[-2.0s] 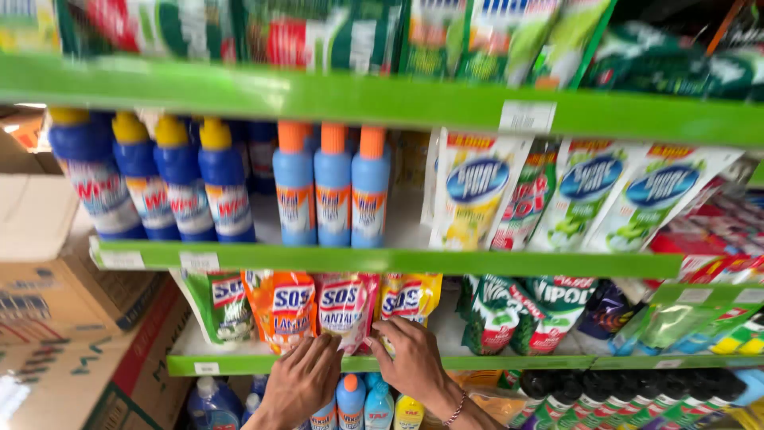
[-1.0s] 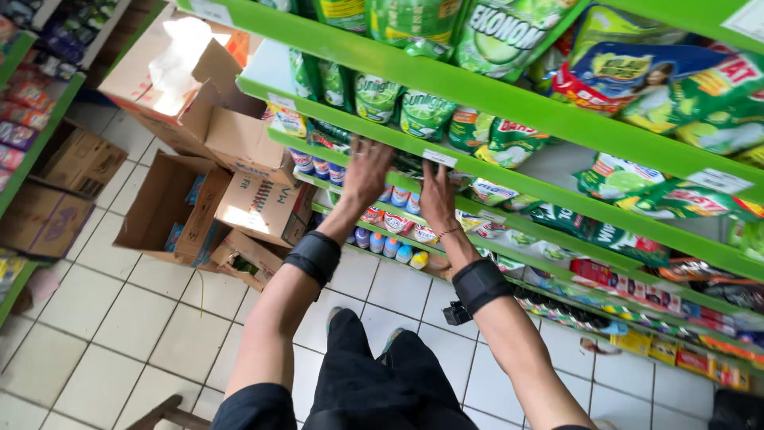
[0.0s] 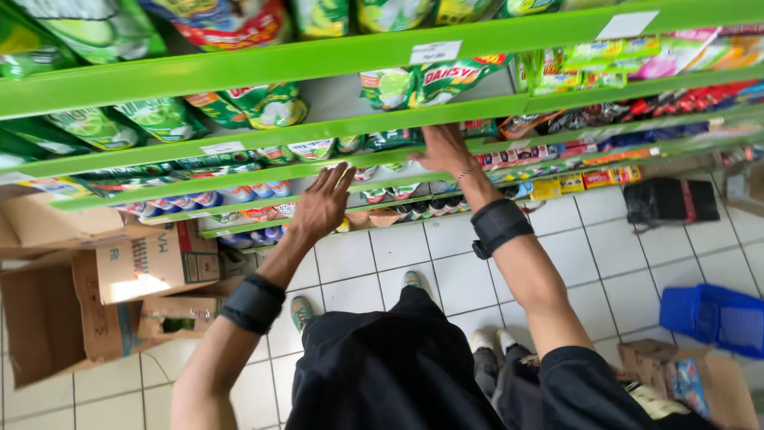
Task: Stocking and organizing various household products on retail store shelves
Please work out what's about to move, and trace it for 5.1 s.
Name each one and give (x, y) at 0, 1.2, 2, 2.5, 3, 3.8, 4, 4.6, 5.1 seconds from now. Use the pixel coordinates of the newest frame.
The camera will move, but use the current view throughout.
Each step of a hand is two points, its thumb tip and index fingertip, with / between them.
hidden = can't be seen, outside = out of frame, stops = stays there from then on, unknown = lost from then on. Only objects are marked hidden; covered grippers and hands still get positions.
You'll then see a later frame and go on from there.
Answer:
dark green Wipol sachet strip: (395, 140) (413, 173) (360, 203) (304, 224) (251, 263) (283, 261) (298, 245) (306, 236) (306, 241)
left hand: (346, 193)/(349, 167) (390, 179)/(401, 179) (336, 209)/(362, 202) (306, 212)/(323, 179) (233, 240)/(252, 211) (240, 236)/(259, 184) (294, 224)/(290, 178) (303, 202)/(300, 150) (268, 179)/(257, 136)
right hand: (410, 155)/(415, 111) (424, 210)/(406, 178) (376, 187)/(370, 159) (361, 259)/(323, 200) (341, 239)/(337, 233) (359, 264)/(341, 254) (367, 250)/(352, 213) (368, 270)/(336, 244) (403, 298)/(366, 268)

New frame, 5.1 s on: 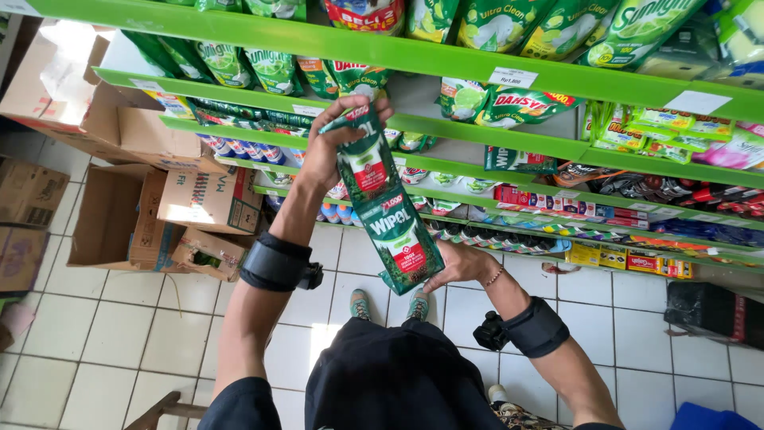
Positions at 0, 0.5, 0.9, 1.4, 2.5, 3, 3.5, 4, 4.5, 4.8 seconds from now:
dark green Wipol sachet strip: (382, 201) (428, 250) (432, 209) (415, 216) (458, 207) (479, 177) (500, 170) (507, 166) (489, 160) (490, 159)
left hand: (358, 141)/(366, 101) (411, 203)/(430, 187) (402, 212)/(434, 201) (417, 238)/(419, 224) (454, 174)/(438, 161) (454, 158)/(431, 151) (486, 177)/(485, 167) (481, 194)/(476, 161) (486, 198)/(475, 157) (479, 197)/(471, 155)
right hand: (425, 297)/(401, 257) (435, 265)/(421, 223) (443, 198)/(433, 177) (454, 183)/(441, 192) (465, 211)/(459, 191) (496, 176)/(488, 168) (512, 167)/(503, 155) (501, 161)/(518, 142) (493, 139)/(494, 130) (492, 147)/(491, 133)

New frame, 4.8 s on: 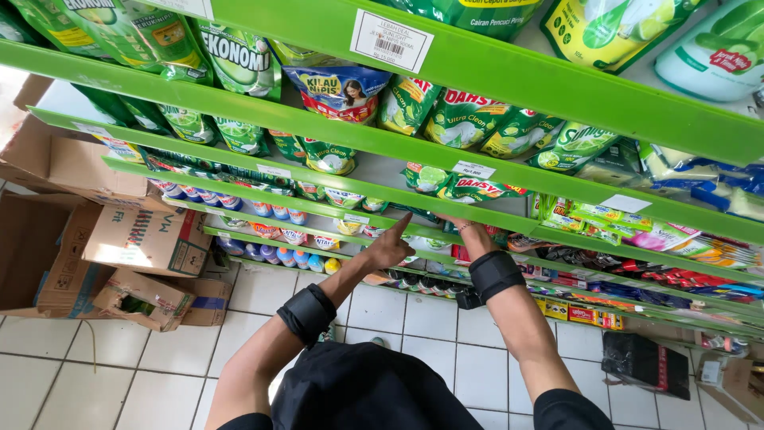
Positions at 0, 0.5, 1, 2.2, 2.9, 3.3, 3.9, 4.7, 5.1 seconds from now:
dark green Wipol sachet strip: (425, 215) (411, 217) (417, 221) (386, 194) (386, 194) (386, 194) (386, 194) hidden hidden
left hand: (412, 252)/(406, 211) (399, 252)/(396, 214) (403, 245)/(420, 208) (408, 235)/(414, 201) (348, 213)/(339, 177) (191, 314)/(154, 287) outside outside outside
right hand: (428, 204)/(428, 191) (424, 222)/(418, 194) (434, 232)/(436, 210) (458, 243)/(468, 215) (419, 207)/(424, 181) (379, 238)/(379, 213) (266, 284)/(270, 245) outside outside

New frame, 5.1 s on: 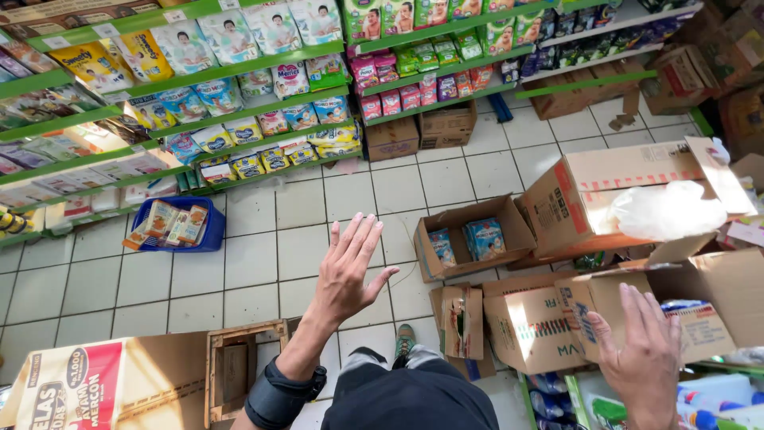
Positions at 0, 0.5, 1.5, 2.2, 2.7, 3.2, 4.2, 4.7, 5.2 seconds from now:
left hand: (396, 270)/(378, 225) (339, 125)/(321, 84) outside outside outside outside outside outside outside
right hand: (591, 318)/(624, 288) (494, 144)/(517, 112) outside outside outside outside outside outside outside

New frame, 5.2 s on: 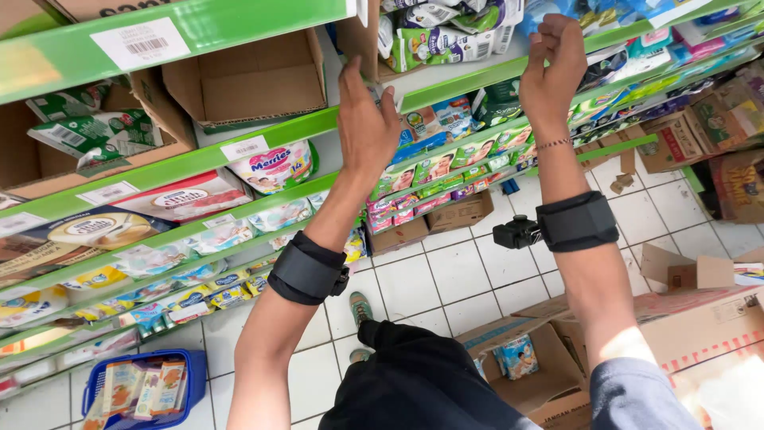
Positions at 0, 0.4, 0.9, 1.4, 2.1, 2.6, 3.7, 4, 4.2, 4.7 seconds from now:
cardboard box of green and purple sachets: (439, 33) (458, 45) (453, 36) (465, 30) stops
left hand: (386, 88)/(365, 59) (381, 80)/(348, 48) (364, 88)/(354, 87) (353, 92)/(341, 75) (302, 149)/(286, 113) (23, 184)/outside outside outside outside outside
right hand: (540, 34)/(546, 22) (530, 34)/(535, 1) (533, 40)/(536, 31) (563, 53)/(568, 43) (354, 144)/(324, 93) (223, 183)/(148, 141) (268, 164)/(210, 121) (267, 166)/(211, 123) (269, 170)/(217, 130) (277, 176)/(229, 135)

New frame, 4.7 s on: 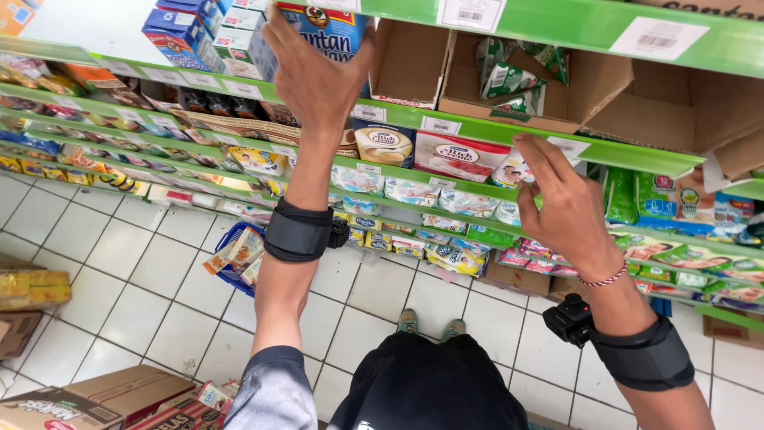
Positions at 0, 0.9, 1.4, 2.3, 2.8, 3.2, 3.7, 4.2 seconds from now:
large blue Santan Kelapa carton: (325, 38) (395, 61) stops
row of small white and green cartons: (242, 38) (242, 38) (266, 14) (313, 63) (337, 51) (331, 38) (283, 45) (283, 45)
row of small blue Ayam Brand cartons: (184, 31) (184, 31) (184, 31) (184, 31) (184, 31) (184, 31) (184, 31) outside
left hand: (368, 31)/(268, 2) (339, 11)/outside outside (320, 7)/(351, 7) outside/(390, 20) (333, 29)/outside outside outside
right hand: (526, 188)/(518, 139) (383, 155)/(386, 106) (326, 5)/outside outside (357, 1)/(333, 3) (365, 1)/(343, 6) outside (258, 2)/outside

